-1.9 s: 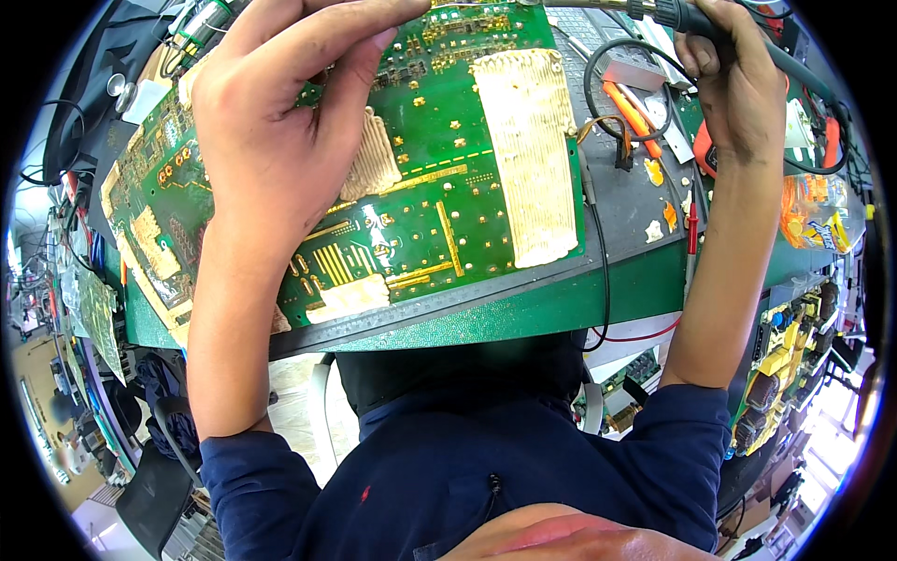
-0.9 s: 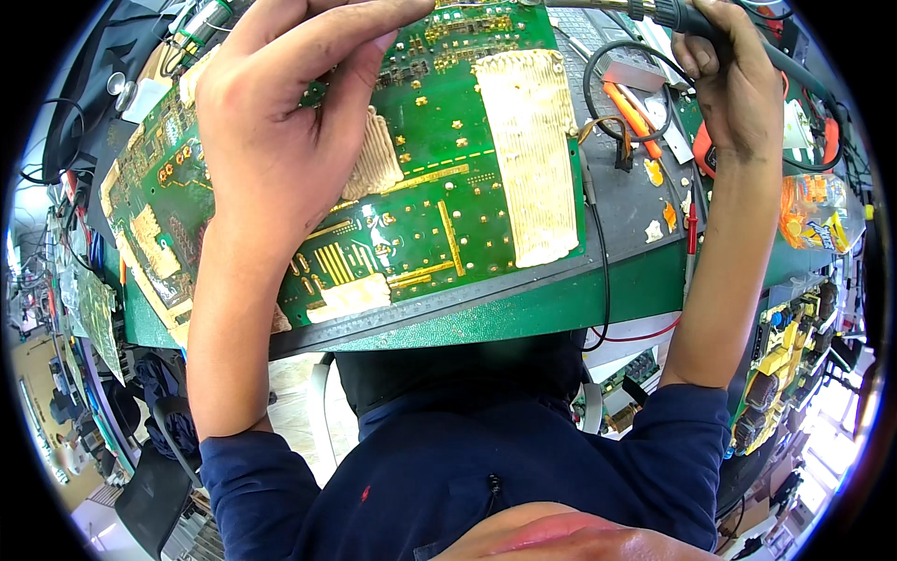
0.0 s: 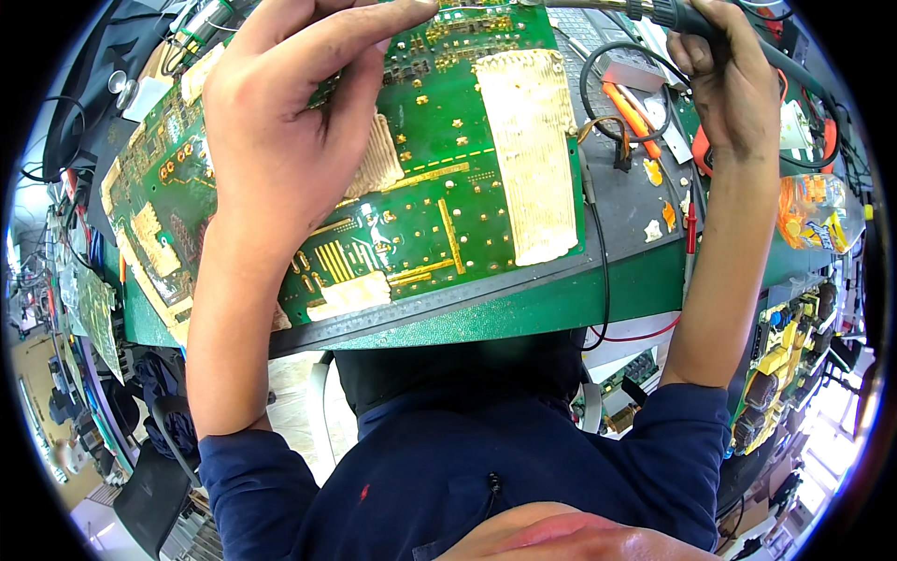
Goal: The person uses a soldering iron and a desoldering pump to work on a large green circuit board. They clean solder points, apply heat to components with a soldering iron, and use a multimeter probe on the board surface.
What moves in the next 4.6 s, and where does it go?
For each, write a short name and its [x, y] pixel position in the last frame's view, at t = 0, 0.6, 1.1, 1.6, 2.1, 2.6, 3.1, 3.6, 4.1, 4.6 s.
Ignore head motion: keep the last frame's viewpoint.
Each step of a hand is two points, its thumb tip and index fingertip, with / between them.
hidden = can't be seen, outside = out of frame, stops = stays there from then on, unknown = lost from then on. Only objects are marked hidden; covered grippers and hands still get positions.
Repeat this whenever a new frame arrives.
soldering iron with dark handle: [673, 13] [678, 14] [668, 18] [633, 10] outside outside outside outside outside outside
piece of solder wire: [451, 8] [457, 6] [447, 0] outside outside [378, 27] [396, 28] [390, 13] hidden hidden
left hand: [381, 35]/[440, 1] [381, 34]/outside [358, 27]/outside [309, 7]/outside [323, 14]/outside [316, 14]/outside [337, 8]/outside [349, 29]/[332, 17] outside [307, 38]/[298, 7]
right hand: outside/[696, 9] outside/[700, 12] [701, 1]/[688, 8] outside/[646, 1] outside outside outside outside outside outside

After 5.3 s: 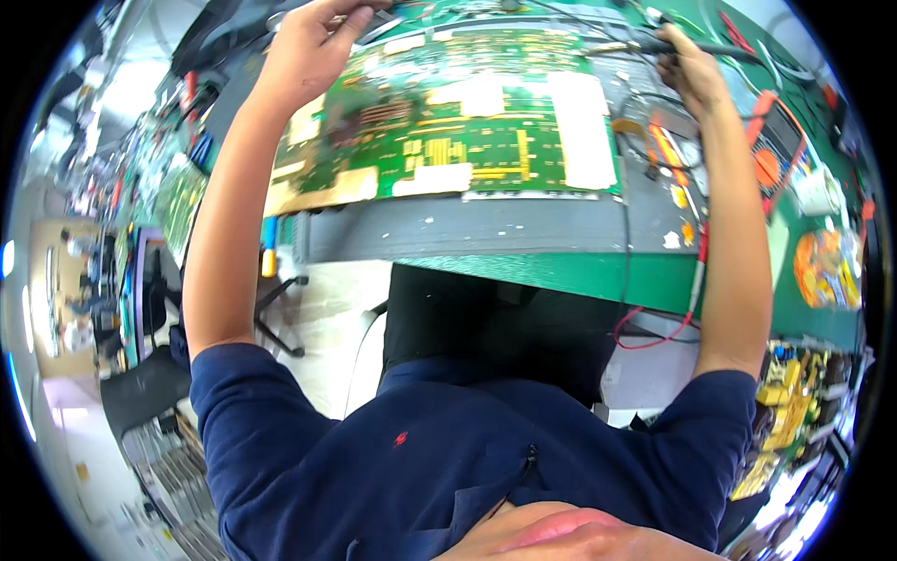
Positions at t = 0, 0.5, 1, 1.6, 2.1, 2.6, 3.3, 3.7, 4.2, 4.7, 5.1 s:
soldering iron with dark handle: [652, 46] [661, 44] [669, 49] [669, 54] [644, 44] [639, 42] [635, 44] [627, 47] [584, 49] [614, 49] [637, 50]
blue desoldering pump with yellow plunger cap: [271, 224] [271, 224] [260, 178] [131, 273] [101, 215] outside [506, 8] [530, 25] [582, 66] [582, 54] [562, 20]
left hand: [355, 15]/[366, 2] [260, 157]/[258, 154] [278, 143]/[273, 141] [142, 208]/[171, 151] [149, 160]/[194, 78] outside outside outside outside outside outside
right hand: [658, 26]/[651, 37] [668, 28]/[661, 34] [676, 33]/[669, 39] [673, 34]/[668, 42] [655, 28]/[645, 38] stops

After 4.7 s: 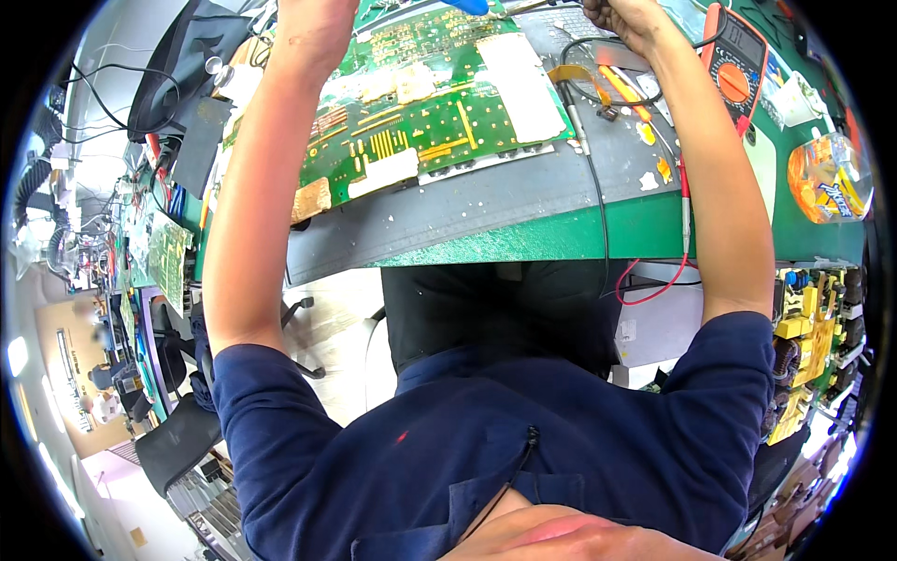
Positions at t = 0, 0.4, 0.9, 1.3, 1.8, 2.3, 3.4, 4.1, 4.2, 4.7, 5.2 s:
soldering iron with dark handle: [551, 0] outside [567, 1] outside outside outside outside outside outside outside outside
blue desoldering pump with yellow plunger cap: [462, 4] outside outside outside [289, 63] [268, 94] [271, 123] [264, 110] [256, 90] [227, 102] [210, 100]
left hand: outside outside outside outside [295, 46]/[279, 33] [220, 112]/[244, 73] [187, 164]/[200, 110] [200, 149]/[208, 98] [198, 139]/[210, 91] [172, 132]/[206, 92] [244, 54]/[207, 71]

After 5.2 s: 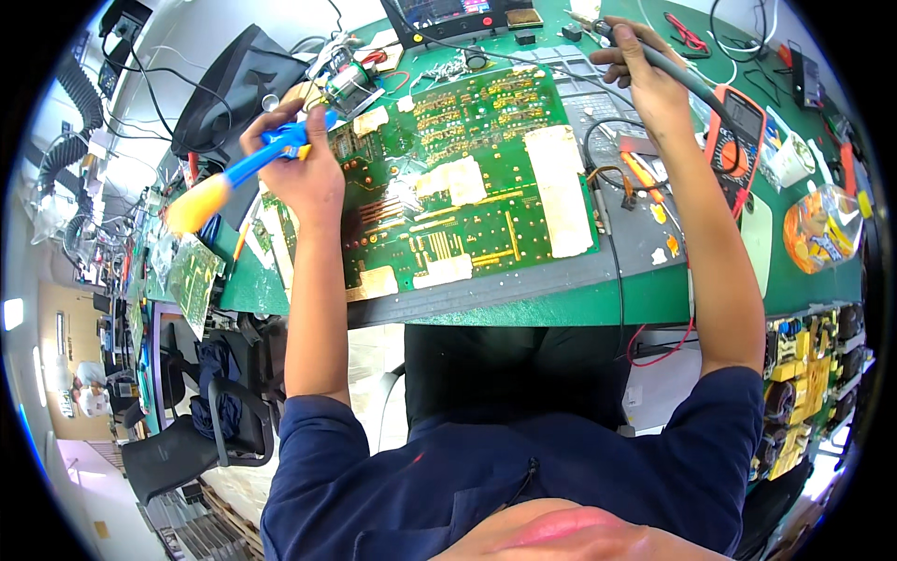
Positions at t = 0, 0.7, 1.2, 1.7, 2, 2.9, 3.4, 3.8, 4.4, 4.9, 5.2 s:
soldering iron with dark handle: [628, 41] [609, 31] [616, 29] [596, 44] [598, 44] [588, 36] [608, 100] [570, 212] [524, 259] [556, 234] [597, 215]
blue desoldering pump with yellow plunger cap: [285, 140] [455, 94] [491, 110] [479, 106] [479, 107] [414, 141] [395, 222] [410, 273] [426, 277] [442, 271] [410, 264]
left hand: [322, 104]/[285, 111] [492, 99]/[481, 71] [545, 119]/[552, 91] [540, 114]/[547, 95] [541, 114]/[559, 96] [425, 163]/[443, 109] [400, 235]/[405, 195] [421, 277]/[403, 268] [450, 284]/[448, 278] [491, 283]/[484, 272] [413, 265]/[408, 255]
right hand: [621, 27]/[605, 22] [684, 26]/[598, 21] [707, 38]/[609, 26] [688, 42]/[597, 46] [688, 45]/[601, 47] [642, 29]/[586, 37] [701, 141]/[599, 112] [704, 264]/[569, 213] [588, 274]/[524, 267] [609, 268]/[555, 250] [645, 253]/[604, 231]

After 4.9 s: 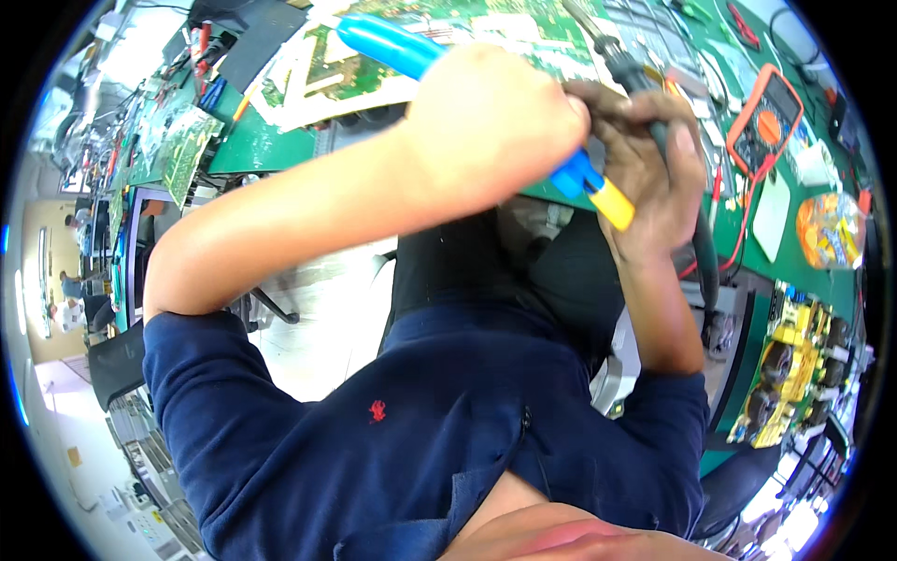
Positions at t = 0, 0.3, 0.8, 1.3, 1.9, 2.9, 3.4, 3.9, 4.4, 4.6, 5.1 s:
soldering iron with dark handle: [634, 81] [663, 92] [729, 72] [735, 66] outside [689, 13] [684, 13] [680, 12] [676, 14] [678, 13] [690, 20]
blue desoldering pump with yellow plunger cap: [491, 109] [457, 97] [211, 113] [141, 155] [247, 91] hidden hidden hidden hidden hidden hidden
left hand: [540, 134]/[536, 120] [458, 100]/[458, 85] [208, 69]/[205, 68] [138, 125]/[147, 135] [261, 76]/[241, 78] outside outside outside outside outside outside
right hand: [680, 127]/[629, 98] [703, 138]/[666, 109] [759, 116]/[733, 88] [755, 91]/[732, 67] [750, 4]/outside [735, 21]/[683, 1] [695, 8]/outside [698, 12]/[677, 6] [692, 9]/[673, 6] [698, 11]/[678, 6] [695, 4]/[676, 0]

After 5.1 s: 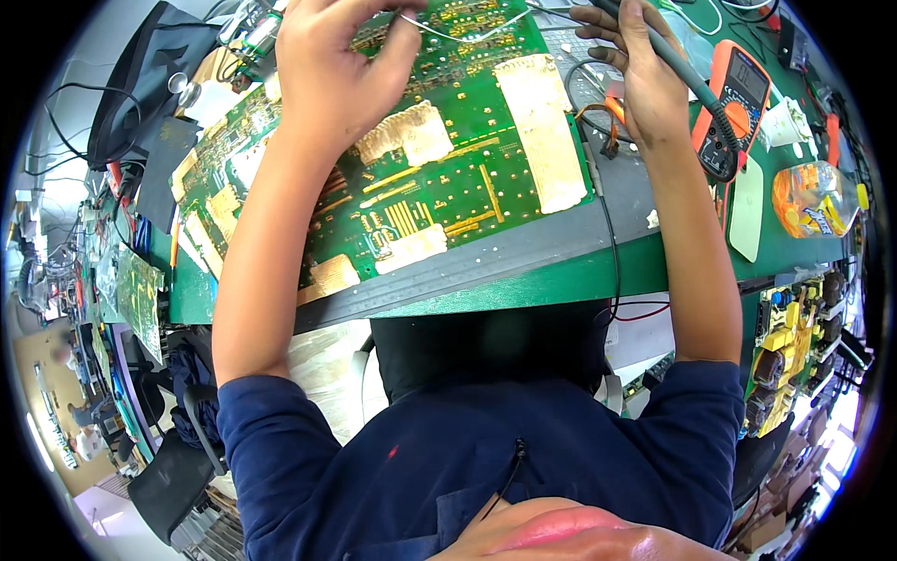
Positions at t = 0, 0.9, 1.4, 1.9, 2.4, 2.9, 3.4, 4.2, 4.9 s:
soldering iron with dark handle: [624, 14] [641, 36] [636, 36] [639, 37] [640, 36] [641, 35] [641, 36] [640, 32] [631, 32]
piece of solder wire: [462, 39] [445, 29] [441, 31] [442, 36] [442, 36] [391, 51] [389, 52] [387, 52] hidden
left hand: [395, 3]/outside [407, 41]/[397, 21] [417, 37]/[418, 26] [422, 45]/[419, 32] [423, 46]/[419, 33] [425, 45]/[419, 32] [421, 39]/[417, 37] [424, 39]/[420, 38] [400, 29]/[394, 26]
right hand: outside [660, 17]/[649, 27] [651, 16]/[643, 35] [655, 18]/[644, 30] [655, 17]/[646, 28] [655, 15]/[645, 25] [656, 17]/[647, 26] [656, 12]/[646, 15] [646, 13]/[647, 23]

